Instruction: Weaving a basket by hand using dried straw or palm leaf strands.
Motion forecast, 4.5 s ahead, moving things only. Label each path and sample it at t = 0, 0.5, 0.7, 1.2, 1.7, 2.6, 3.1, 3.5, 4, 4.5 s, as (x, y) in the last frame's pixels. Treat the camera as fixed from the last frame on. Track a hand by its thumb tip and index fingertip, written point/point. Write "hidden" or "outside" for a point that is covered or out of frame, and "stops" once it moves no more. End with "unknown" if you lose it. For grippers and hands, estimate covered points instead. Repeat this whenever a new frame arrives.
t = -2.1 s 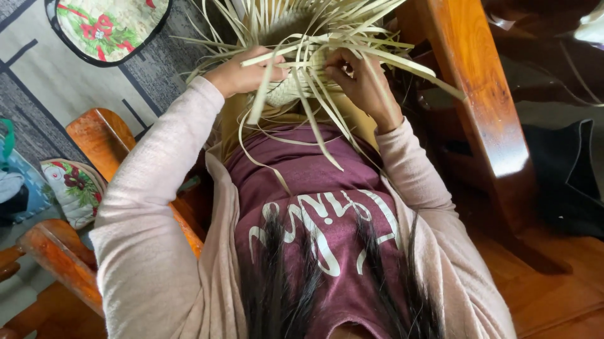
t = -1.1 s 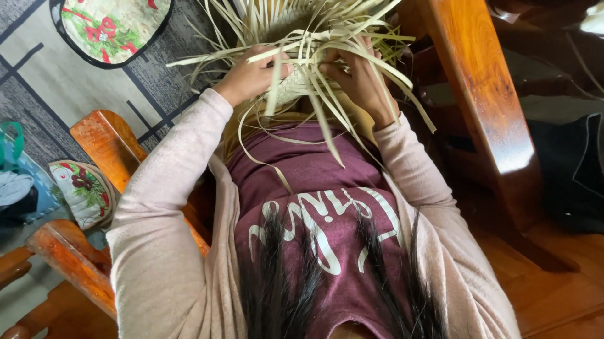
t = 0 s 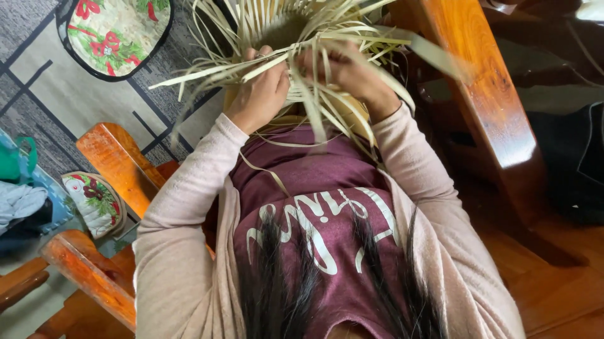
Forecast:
left hand: (285, 75)/(284, 81) (291, 81)/(290, 88) (289, 75)/(288, 91) (289, 71)/(278, 91) (289, 83)/(287, 94) (289, 77)/(287, 85) (290, 76)/(291, 87) (290, 80)/(289, 89) (293, 83)/(292, 93) (293, 80)/(296, 85)
right hand: (313, 62)/(305, 65) (296, 75)/(300, 85) (296, 103)/(302, 97) (300, 110)/(301, 96) (301, 87)/(296, 90) (325, 64)/(327, 72) (331, 80)/(323, 81) (311, 87)/(299, 83) (303, 77)/(301, 67) (297, 93)/(294, 85)

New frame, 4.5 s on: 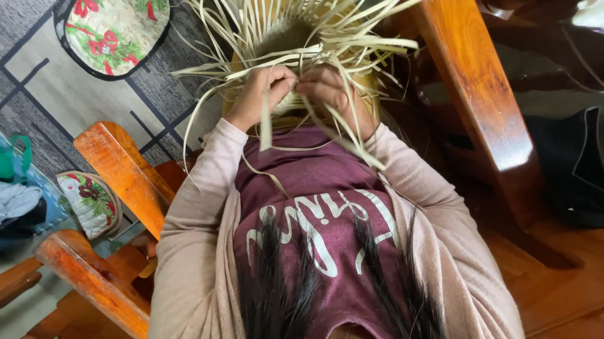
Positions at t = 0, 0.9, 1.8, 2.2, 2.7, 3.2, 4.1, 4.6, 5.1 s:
partly woven palm leaf basket: (294, 59) (296, 58) (293, 60) (310, 55) (303, 59) (303, 60) (299, 55) (299, 56) (280, 69)
left hand: (295, 82)/(298, 87) (297, 76)/(298, 85) (301, 79)/(299, 86) (311, 82)/(315, 73) (310, 80)/(310, 70) (311, 78)/(310, 73) (309, 78)/(312, 68) (299, 62)/(300, 56) (287, 79)/(292, 58)
right hand: (299, 94)/(297, 86) (308, 70)/(308, 63) (318, 92)/(308, 76) (324, 81)/(326, 56) (316, 68)/(319, 64) (316, 61)/(322, 60) (309, 71)/(308, 60) (315, 61)/(318, 60) (299, 86)/(304, 68)

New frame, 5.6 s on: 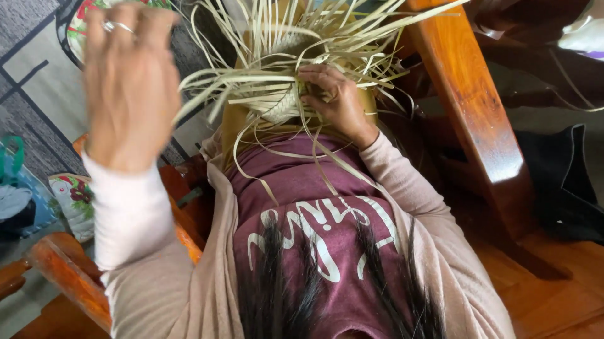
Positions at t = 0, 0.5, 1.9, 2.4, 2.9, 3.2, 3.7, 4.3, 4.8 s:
partly woven palm leaf basket: (286, 75) (291, 67) (294, 71) (294, 69) (296, 70) (298, 70) (301, 69) (294, 75) (295, 73)
left hand: (158, 55)/(177, 30) (293, 80)/(285, 83) (300, 84)/(298, 94) (295, 86)/(292, 93) (298, 90)/(299, 86) (299, 90)/(293, 97) (299, 82)/(298, 86) (298, 87)/(293, 93) (306, 87)/(297, 94)
right hand: (303, 94)/(301, 76) (298, 101)/(305, 88) (307, 93)/(300, 98) (330, 87)/(311, 84) (314, 101)/(316, 90) (327, 87)/(337, 84) (329, 79)/(346, 80) (310, 97)/(304, 85) (308, 79)/(309, 81)

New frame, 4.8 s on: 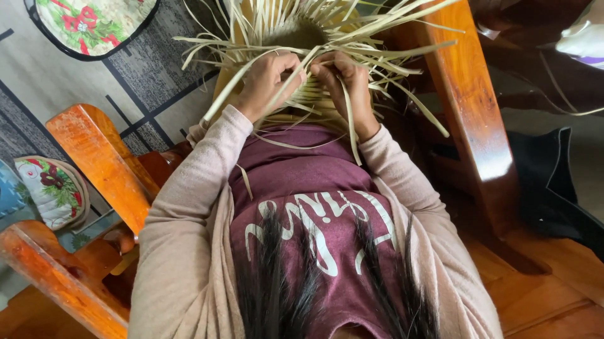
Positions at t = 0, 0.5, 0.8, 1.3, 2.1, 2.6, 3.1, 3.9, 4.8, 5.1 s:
partly woven palm leaf basket: (297, 59) (297, 60) (295, 58) (299, 58) (298, 59) (270, 55) (265, 49) outside outside (273, 1)
left hand: (306, 75)/(297, 82) (305, 88)/(298, 89) (305, 75)/(297, 80) (306, 75)/(300, 83) (298, 77)/(298, 74) (283, 50)/(281, 54) (297, 47)/(278, 51) outside outside outside
right hand: (311, 66)/(312, 68) (305, 67)/(310, 73) (313, 80)/(308, 79) (313, 61)/(314, 60) (316, 66)/(308, 61) (292, 39)/(297, 43) (295, 31)/(298, 33) (360, 38)/(363, 42) (311, 113)/(306, 102) (310, 131)/(304, 123)

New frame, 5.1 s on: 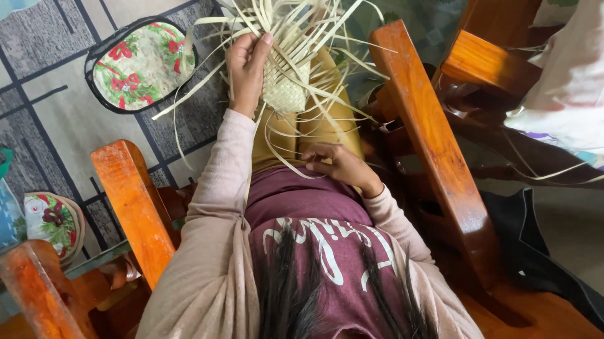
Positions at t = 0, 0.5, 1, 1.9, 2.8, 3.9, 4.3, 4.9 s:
partly woven palm leaf basket: (287, 73) (308, 74) (312, 81) (308, 84) stops
left hand: (269, 37)/(266, 57) (295, 44)/(293, 60) (298, 53)/(296, 68) (297, 58)/(293, 76) (297, 60)/(295, 78) (294, 59)/(292, 77) (293, 59)/(291, 77) (298, 61)/(296, 79)
right hand: (307, 168)/(302, 161) (301, 165)/(310, 108) (294, 160)/(307, 105) (295, 155)/(315, 102) stops

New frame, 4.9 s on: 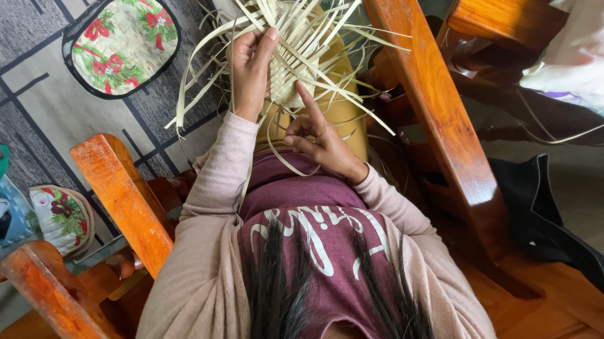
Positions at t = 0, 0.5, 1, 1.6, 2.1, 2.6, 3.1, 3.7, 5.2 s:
partly woven palm leaf basket: (291, 62) (293, 65) (291, 63) (286, 62) (273, 37) (283, 50) (311, 81) (304, 89) (314, 80)
left hand: (276, 32)/(275, 54) (279, 34)/(275, 61) (276, 32)/(273, 58) (271, 29)/(264, 58) (245, 4)/outside (275, 15)/(281, 16) (316, 35)/(323, 34) (307, 43)/(320, 35) (308, 27)/(322, 26)
right hand: (287, 140)/(301, 83) (290, 136)/(304, 80) (286, 140)/(300, 81) (284, 144)/(296, 85) (291, 147)/(281, 117) (338, 103)/(329, 96) (346, 77)/(325, 62) (325, 123)/(315, 105) (327, 125)/(314, 124)

